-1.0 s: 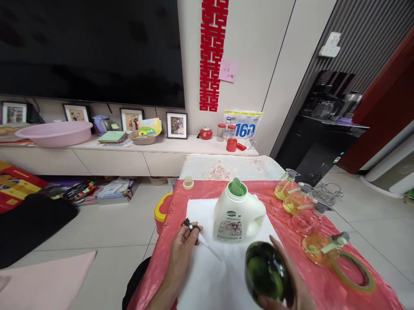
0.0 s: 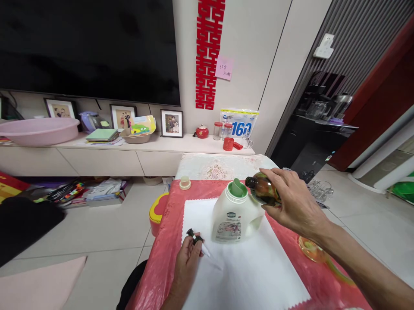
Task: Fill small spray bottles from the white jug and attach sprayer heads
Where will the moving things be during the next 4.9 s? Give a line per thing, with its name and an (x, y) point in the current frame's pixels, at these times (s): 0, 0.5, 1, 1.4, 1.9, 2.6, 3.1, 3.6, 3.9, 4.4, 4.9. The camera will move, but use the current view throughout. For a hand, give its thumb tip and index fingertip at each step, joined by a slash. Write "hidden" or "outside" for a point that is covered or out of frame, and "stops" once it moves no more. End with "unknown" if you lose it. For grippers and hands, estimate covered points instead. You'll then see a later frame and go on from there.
dark green bottle: (265, 189) (262, 186) (262, 184) (262, 184) (262, 183) (261, 182) (260, 182) (259, 181) (259, 180) (260, 173) (258, 172)
right hand: (269, 199)/(262, 173) (271, 195)/(255, 172) (271, 194)/(254, 173) (274, 195)/(254, 174) (274, 194)/(253, 173) (276, 191)/(252, 174) (275, 190)/(251, 174) (273, 184)/(250, 175) (271, 183)/(249, 175) (270, 180)/(245, 176) (263, 178)/(242, 176)

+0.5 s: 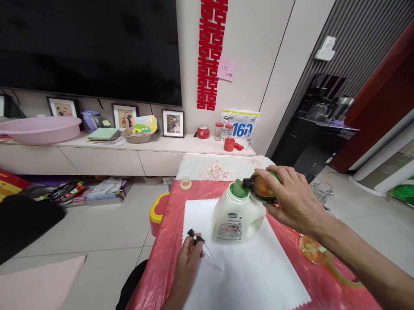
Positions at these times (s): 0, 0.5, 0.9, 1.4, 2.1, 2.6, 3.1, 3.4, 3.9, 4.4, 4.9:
dark green bottle: (264, 187) (264, 184) (263, 185) (263, 184) (263, 183) (262, 183) (261, 182) (260, 181) (262, 174) (260, 173) (258, 172)
right hand: (272, 196)/(257, 173) (272, 195)/(255, 174) (276, 196)/(255, 175) (276, 195)/(255, 174) (277, 192)/(253, 175) (277, 191)/(253, 175) (274, 185)/(251, 176) (273, 184)/(250, 176) (272, 181)/(247, 177) (265, 179)/(244, 176) (260, 181)/(245, 178)

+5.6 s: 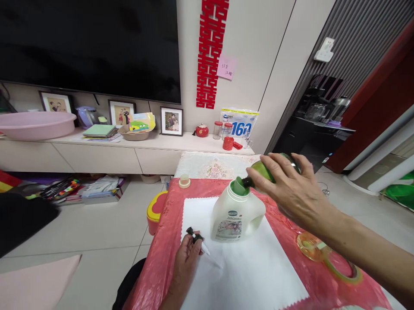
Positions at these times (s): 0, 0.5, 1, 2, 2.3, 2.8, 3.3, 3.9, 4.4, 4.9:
dark green bottle: (268, 172) (271, 252) (248, 282) (225, 283) (222, 281) (224, 281) stops
black pump head with tube: (195, 236) (193, 233) (188, 241) (192, 256) (194, 257) (204, 260) (207, 260) stops
left hand: (203, 239)/(200, 236) (201, 234)/(199, 233) (191, 237)/(190, 238) (198, 260)/(194, 247) (202, 264)/(197, 249) (212, 267)/(209, 253) (216, 272)/(212, 254) (219, 271)/(212, 254) stops
right hand: (275, 177)/(255, 171) (265, 266)/(271, 225) (248, 297)/(247, 254) (222, 302)/(227, 258) (218, 302)/(224, 257) (219, 300)/(227, 258) (220, 300)/(228, 258) stops

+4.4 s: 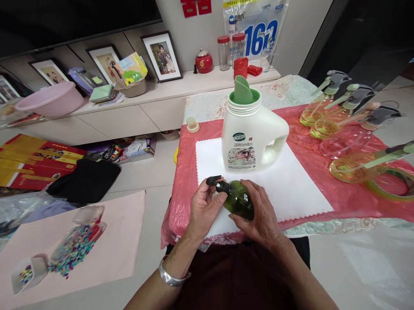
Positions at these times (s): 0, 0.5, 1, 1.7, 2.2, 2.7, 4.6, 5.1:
dark green bottle: (239, 199) (239, 199) (239, 199) (239, 199) (240, 199) (240, 200) (207, 111) (207, 112)
black pump head with tube: (218, 183) (217, 184) (216, 186) (217, 185) (218, 184) (218, 183) (202, 95) (203, 93)
left hand: (228, 193)/(221, 180) (229, 192)/(220, 180) (232, 192)/(221, 182) (228, 190)/(214, 173) (232, 193)/(212, 171) (233, 193)/(214, 174) (205, 103)/(205, 97) (202, 122)/(205, 114)

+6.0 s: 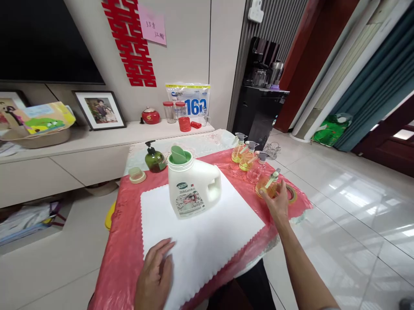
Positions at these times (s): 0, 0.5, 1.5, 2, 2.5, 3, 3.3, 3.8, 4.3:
clear yellow spray bottle: (266, 188) (261, 192) (202, 283) (200, 277) (223, 247) (230, 168) (213, 150) (206, 148) (202, 147)
grey and green trigger sprayer head: (274, 177) (276, 181) (183, 250) (176, 260) (56, 237) (134, 233) stops
left hand: (168, 256)/(173, 244) (169, 257)/(173, 244) (197, 274)/(194, 251) (194, 276)/(192, 251) (82, 244)/(96, 228) (144, 235)/(148, 227) unknown
right hand: (261, 189)/(282, 180) (254, 192)/(265, 182) (204, 307)/(194, 246) (199, 307)/(186, 251) (224, 263)/(219, 223) (226, 178)/(229, 147) (215, 157)/(207, 132) (217, 151)/(198, 132) (219, 149)/(195, 131)

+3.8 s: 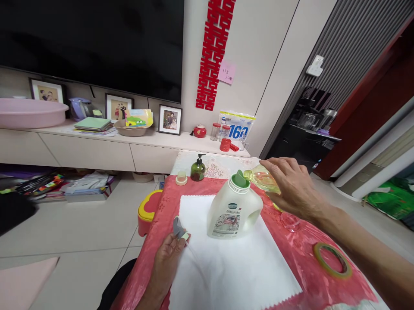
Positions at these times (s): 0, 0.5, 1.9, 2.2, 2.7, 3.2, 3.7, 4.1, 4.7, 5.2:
clear yellow spray bottle: (265, 179) (262, 177) (262, 176) (263, 176) (262, 175) (263, 174) (264, 172) (265, 168) (269, 163) (269, 174)
right hand: (273, 185)/(261, 164) (275, 184)/(259, 163) (280, 183)/(259, 162) (280, 182)/(259, 162) (281, 180)/(258, 162) (280, 177)/(258, 162) (280, 174)/(257, 161) (278, 170)/(255, 160) (277, 169)/(254, 161) (280, 177)/(267, 162)

